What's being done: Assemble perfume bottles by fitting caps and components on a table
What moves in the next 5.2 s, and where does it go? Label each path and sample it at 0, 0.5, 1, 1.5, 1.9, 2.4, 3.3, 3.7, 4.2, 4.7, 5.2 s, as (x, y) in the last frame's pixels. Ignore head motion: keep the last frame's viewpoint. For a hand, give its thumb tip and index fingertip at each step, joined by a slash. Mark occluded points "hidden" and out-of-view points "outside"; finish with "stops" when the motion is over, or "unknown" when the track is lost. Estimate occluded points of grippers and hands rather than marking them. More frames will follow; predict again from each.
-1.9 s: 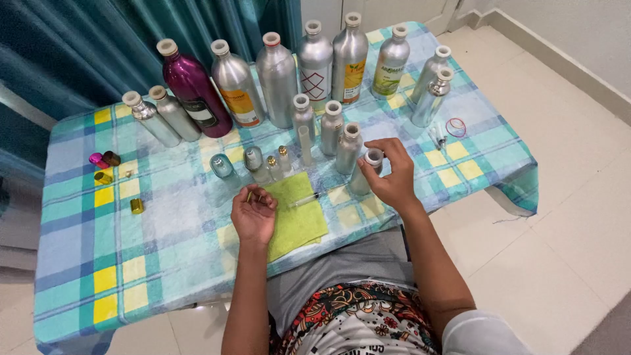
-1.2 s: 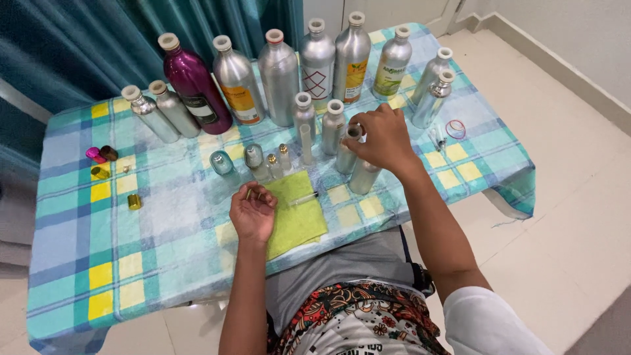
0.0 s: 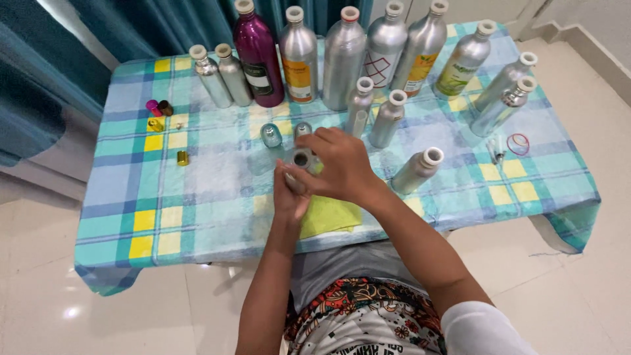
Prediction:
white plastic bottle plug: (301, 159) (301, 167) (301, 164) (302, 161) (303, 162) (309, 163) (313, 163) (314, 167) (332, 156) (324, 174) (324, 174)
clear syringe with needle: (343, 187) (343, 187) (343, 187) (343, 187) (343, 187) (343, 187) (343, 187) (343, 187) (343, 187) (343, 187) (356, 178)
left hand: (284, 166)/(285, 158) (282, 163)/(298, 166) stops
right hand: (287, 167)/(297, 147) (294, 179)/(298, 162) (294, 175)/(287, 144) (301, 175)/(329, 117) (302, 173)/(321, 124) (301, 174)/(308, 138) (306, 172)/(308, 140) (314, 164)/(305, 154) (338, 157)/(330, 149) (348, 187)/(333, 171) (346, 191)/(331, 171)

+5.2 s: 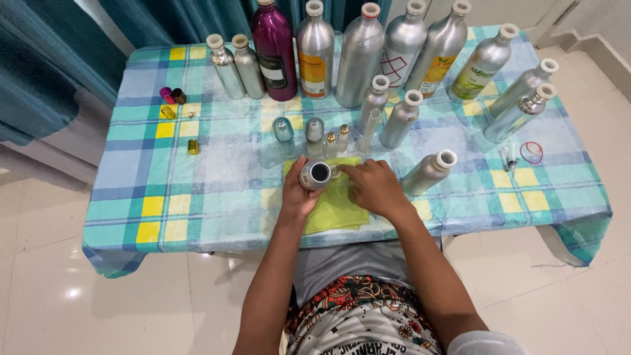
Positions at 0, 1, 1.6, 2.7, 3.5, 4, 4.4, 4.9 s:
clear syringe with needle: (369, 175) (419, 149) (343, 167) (337, 166) (348, 159) (349, 169) (408, 98) (456, 35)
right hand: (356, 190)/(342, 168) (422, 153)/(462, 127) (337, 171)/(345, 155) (347, 172)/(349, 168) (346, 166)/(372, 154) (352, 172)/(346, 168) (396, 108)/(402, 102) outside/(441, 57)

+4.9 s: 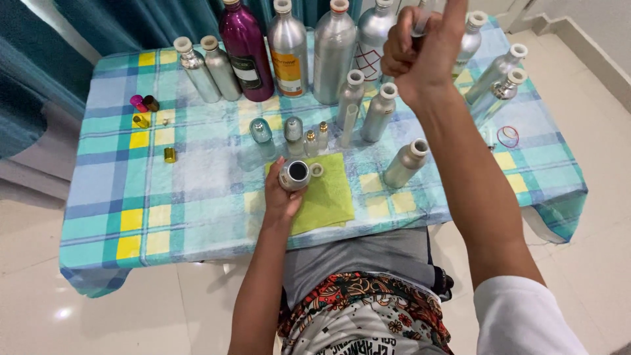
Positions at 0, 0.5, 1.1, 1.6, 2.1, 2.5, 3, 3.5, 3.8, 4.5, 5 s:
white plastic bottle plug: (317, 170) (317, 170) (317, 170) (317, 170) (316, 171) (316, 173) (317, 164) (299, 166) (296, 170) (297, 171) (299, 174)
clear syringe with needle: (418, 27) (382, 38) (398, 64) hidden hidden hidden hidden (324, 187) (324, 187) hidden hidden
right hand: outside/(407, 49) outside/(384, 51) (407, 37)/(402, 75) (310, 188)/(322, 189) (311, 181)/(314, 167) (312, 182)/(315, 173) (316, 170)/(319, 160) (293, 180)/(288, 155) (291, 181)/(285, 160) (290, 186)/(297, 161) (291, 190)/(294, 160)

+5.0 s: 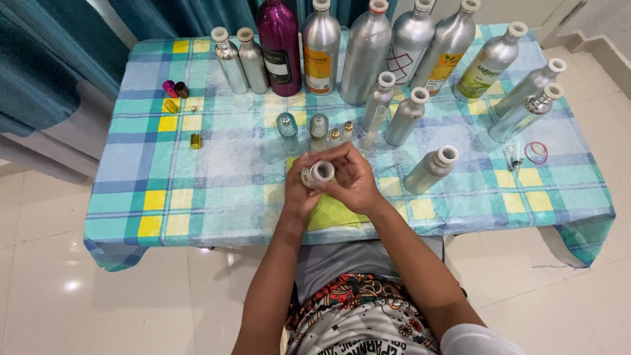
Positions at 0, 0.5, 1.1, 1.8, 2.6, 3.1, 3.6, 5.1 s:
right hand: (317, 185)/(322, 156) (312, 196)/(326, 152) (311, 186)/(326, 159) (307, 197)/(324, 159) (310, 185)/(328, 165) (310, 182)/(332, 159) (313, 181)/(332, 161) (322, 186)/(318, 166)

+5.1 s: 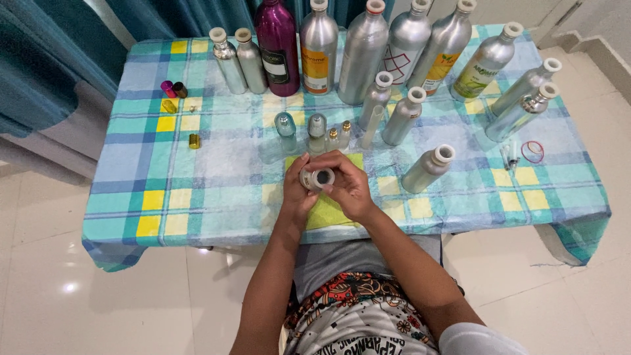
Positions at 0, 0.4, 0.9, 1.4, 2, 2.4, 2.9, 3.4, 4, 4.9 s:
small aluminium bottle with label: (313, 179) (313, 179) (316, 176) (315, 175) (314, 177) (316, 171) (394, 149) (410, 146) (417, 145) (420, 143)
white plastic bottle plug: (323, 177) (325, 177) (331, 174) (331, 173) (326, 174) (332, 159) (404, 119) (424, 119) (436, 118) (435, 124)
left hand: (306, 154)/(313, 166) (307, 153)/(312, 166) (310, 153)/(314, 164) (310, 154)/(315, 163) (305, 152)/(314, 161) (285, 152)/(310, 158) (289, 153)/(310, 153) (297, 151)/(311, 159) stops
right hand: (319, 186)/(316, 166) (319, 187)/(325, 159) (312, 179)/(343, 170) (316, 180)/(328, 164) (317, 183)/(322, 163) (320, 169)/(329, 150) (397, 129)/(413, 120) (416, 129)/(429, 117) (429, 125)/(438, 121) (403, 105)/(413, 87)

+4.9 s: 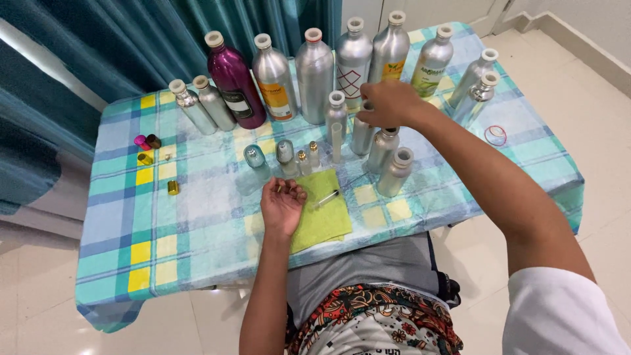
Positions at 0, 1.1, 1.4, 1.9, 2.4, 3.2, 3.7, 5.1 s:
small plain aluminium bottle: (363, 133) (308, 179) (291, 193) (285, 195) (289, 195) (290, 192) (292, 193) (288, 189)
white plastic bottle plug: (368, 106) (306, 153) (288, 174) (283, 183) (281, 190) (279, 187) (276, 189) (304, 187)
left hand: (273, 179)/(283, 186) (278, 188)/(294, 177) (266, 186)/(289, 181) (271, 185)/(283, 189) (272, 180)/(285, 186) (270, 179)/(285, 184) (272, 176)/(285, 182) (270, 179)/(290, 181)
right hand: (358, 117)/(365, 99) (293, 165)/(297, 145) (272, 181)/(281, 167) (272, 186)/(291, 178) (276, 204)/(270, 183) (274, 199)/(282, 152) (268, 207)/(269, 164) (323, 201)/(303, 181)

